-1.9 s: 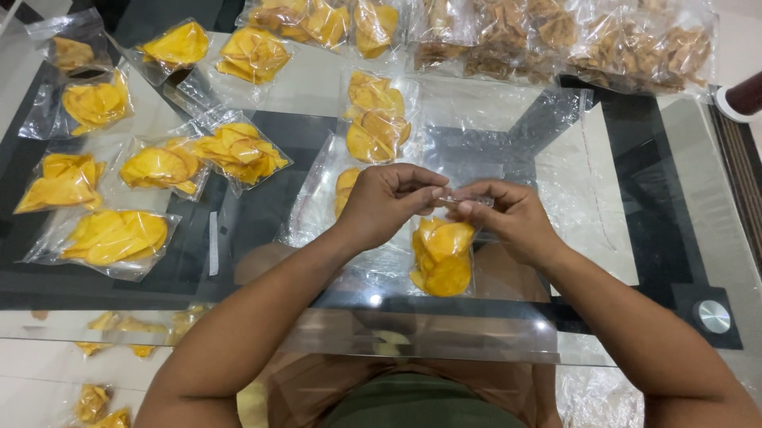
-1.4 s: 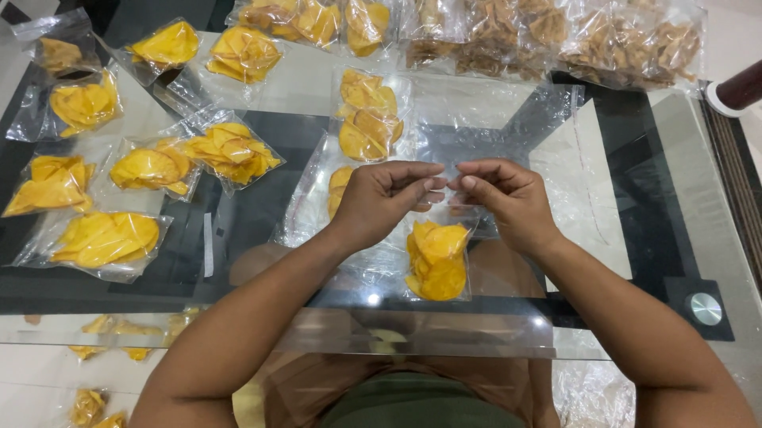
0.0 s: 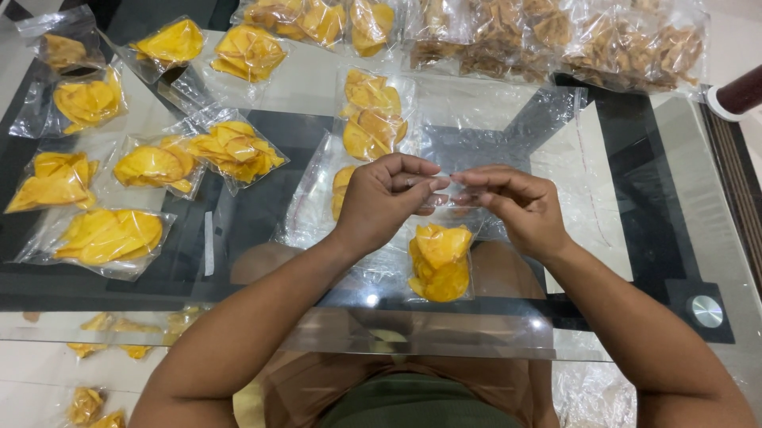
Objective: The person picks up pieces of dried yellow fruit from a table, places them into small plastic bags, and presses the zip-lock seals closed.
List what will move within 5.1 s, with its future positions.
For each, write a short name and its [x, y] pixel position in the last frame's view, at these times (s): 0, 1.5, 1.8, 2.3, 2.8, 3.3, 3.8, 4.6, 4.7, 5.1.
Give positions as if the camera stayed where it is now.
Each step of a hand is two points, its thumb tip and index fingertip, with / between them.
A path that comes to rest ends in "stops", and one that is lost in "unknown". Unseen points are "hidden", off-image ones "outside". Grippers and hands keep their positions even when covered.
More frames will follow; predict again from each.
small clear bag of yellow dried fruit: [441, 256] [446, 246] [444, 248] [444, 245] [443, 239] [446, 235] [446, 232] [441, 220] [441, 218] [438, 213]
left hand: [434, 187]/[438, 174] [416, 185]/[441, 172] [425, 186]/[440, 174] [431, 188]/[441, 168] [427, 189]/[439, 176] [427, 185]/[436, 171] [426, 190]/[441, 181] [426, 183]/[435, 164] [427, 184]/[432, 165] [427, 179]/[429, 160]
right hand: [475, 193]/[464, 177] [483, 185]/[470, 177] [488, 186]/[469, 178] [478, 188]/[471, 164] [474, 191]/[471, 175] [474, 187]/[468, 176] [475, 191]/[470, 171] [478, 180]/[472, 170] [479, 179]/[472, 171] [489, 175]/[471, 173]

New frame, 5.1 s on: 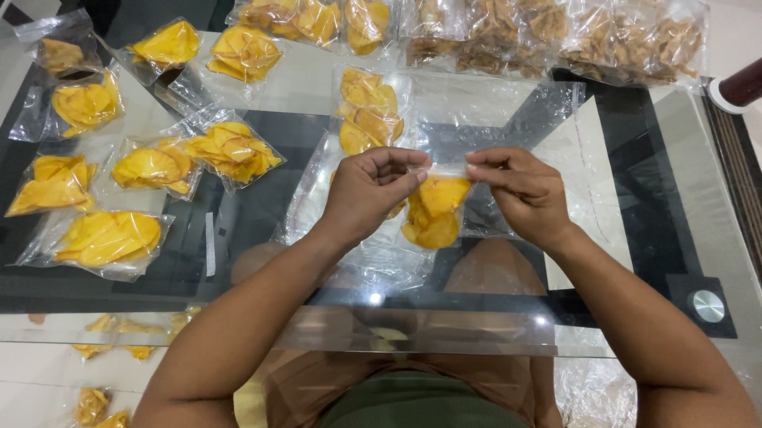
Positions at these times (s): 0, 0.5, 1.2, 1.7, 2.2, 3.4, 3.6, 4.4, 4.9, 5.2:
small clear bag of yellow dried fruit: [435, 209] [424, 145] [460, 142] [635, 89] [619, 145] [528, 166] [502, 171] [474, 163] [462, 165] [464, 176]
left hand: [423, 175]/[425, 156] [450, 197]/[460, 190] [473, 221]/[489, 203] [401, 142]/[383, 107] [402, 151]/[375, 113] [405, 172]/[374, 120] [414, 183]/[382, 135] [415, 190]/[398, 146] [424, 198]/[410, 144] [449, 231]/[445, 172]
right hand: [486, 170]/[468, 168] [483, 176]/[464, 179] [486, 162]/[477, 169] [677, 87]/[680, 85] [655, 137]/[649, 139] [566, 158]/[556, 163] [537, 170]/[529, 164] [495, 215]/[475, 182] [481, 212]/[473, 188] [478, 209]/[467, 202]

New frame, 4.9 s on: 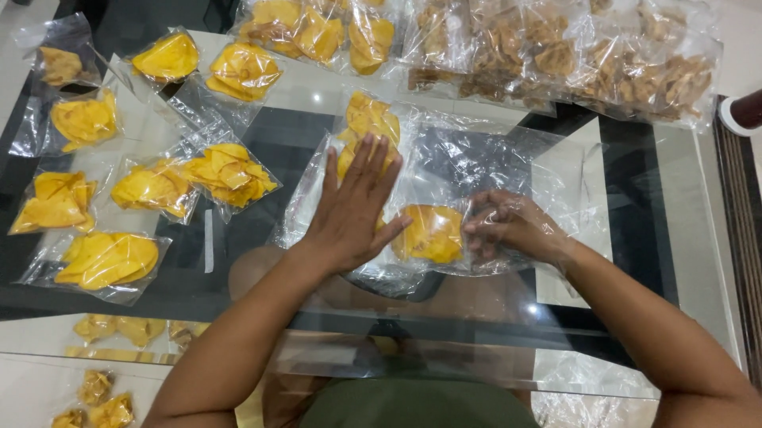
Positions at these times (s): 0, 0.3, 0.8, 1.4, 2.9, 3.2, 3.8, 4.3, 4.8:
small clear bag of yellow dried fruit: [430, 234] [432, 237] [436, 248] [446, 214] stops
small clear bag of yellow dried fruit: [232, 174] [232, 174] [232, 174] [232, 174] [232, 174] [227, 177] [282, 167] [484, 211] [457, 219]
left hand: [410, 216]/[400, 159] [434, 251]/[434, 190] [453, 272]/[461, 215] [469, 270]/[460, 212] [305, 168]/[262, 115] [258, 200]/[235, 145] [315, 190]/[290, 143] [471, 246]/[483, 193] [432, 215]/[426, 198]
right hand: [470, 230]/[464, 202] [467, 225]/[457, 215] [457, 240]/[454, 239] [526, 201]/[523, 166] [572, 176]/[576, 150] [605, 161]/[614, 138] [545, 182]/[532, 143] [464, 202]/[465, 180] [450, 231]/[454, 202]

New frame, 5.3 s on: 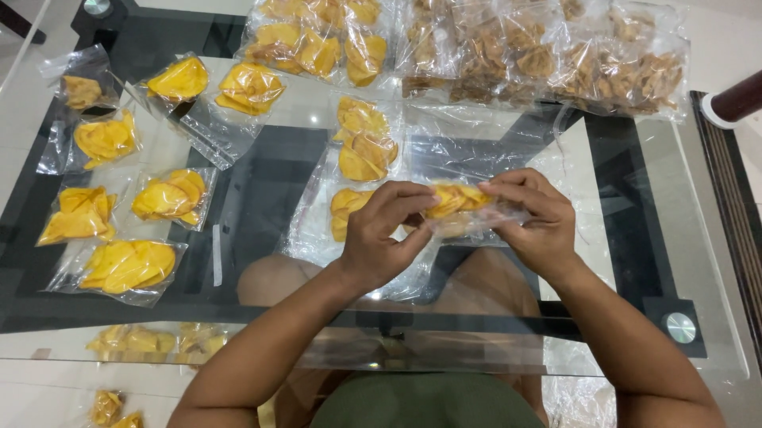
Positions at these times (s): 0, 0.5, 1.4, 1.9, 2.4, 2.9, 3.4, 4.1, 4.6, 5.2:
small clear bag of yellow dried fruit: [457, 202] [438, 173] [438, 170] [441, 170] [441, 169] [440, 168] [441, 167] [439, 168] stops
left hand: [434, 216]/[437, 199] [426, 212]/[431, 200] [424, 205]/[428, 200] [412, 206]/[417, 199] [417, 213]/[426, 204] [422, 199]/[428, 199] [422, 204]/[425, 203] [411, 200]/[418, 198] [415, 205]/[422, 196] [417, 205]/[418, 204]
right hand: [477, 210]/[482, 184] [467, 201]/[463, 185] [463, 208]/[460, 203] [467, 211]/[464, 201] [470, 212]/[459, 203] [470, 200]/[468, 196] [468, 203]/[468, 203] [474, 205]/[465, 204] [463, 214]/[459, 199] [463, 210]/[462, 205]

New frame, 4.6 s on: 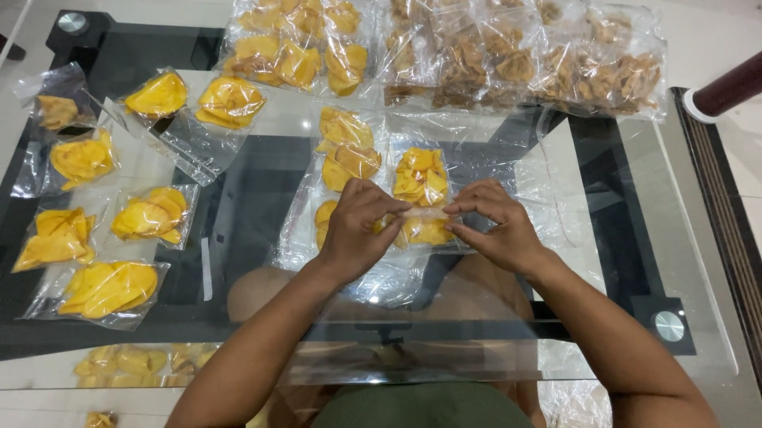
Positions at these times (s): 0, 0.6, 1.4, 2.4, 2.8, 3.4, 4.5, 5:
small clear bag of yellow dried fruit: [420, 181] [421, 185] [418, 185] [420, 194] [435, 181] [584, 127] [505, 165] [464, 162]
left hand: [401, 218]/[408, 209] [403, 217]/[405, 217] [390, 212]/[397, 213] [410, 215]/[409, 210] [419, 219]/[412, 187] [367, 187]/[347, 144] [376, 197]/[349, 150] [404, 216]/[380, 162]
right hand: [450, 224]/[445, 210] [450, 221]/[449, 216] [459, 213]/[447, 213] [449, 219]/[451, 219] [480, 193]/[475, 192] [613, 134]/[610, 137] [546, 172]/[541, 150] [514, 167]/[509, 151]

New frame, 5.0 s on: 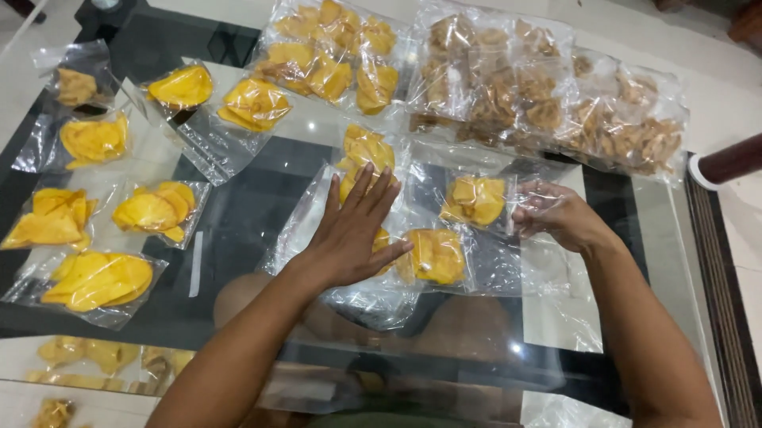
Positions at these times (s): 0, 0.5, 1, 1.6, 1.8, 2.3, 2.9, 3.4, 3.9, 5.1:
small clear bag of yellow dried fruit: [476, 200] [444, 195] [434, 205] [433, 209] [432, 210] [434, 213] [428, 202] stops
small clear bag of yellow dried fruit: [254, 106] [254, 106] [254, 106] [254, 106] [254, 106] [254, 106] [254, 106] [254, 106] [254, 106] [230, 163]
left hand: [412, 247]/[394, 188] [414, 247]/[397, 188] [425, 254]/[410, 192] [434, 259]/[417, 201] [436, 263]/[422, 206] [452, 274]/[435, 207] [461, 254]/[444, 194] [461, 252]/[445, 190] [463, 250]/[446, 183] [188, 79]/[205, 89]
right hand: [523, 210]/[519, 193] [478, 222]/[473, 189] [474, 227]/[462, 186] [468, 221]/[459, 202] [460, 219]/[454, 207] [460, 215]/[458, 210] [559, 162]/[536, 173] [555, 164]/[546, 164] [537, 179]/[547, 158] [543, 173]/[537, 168]

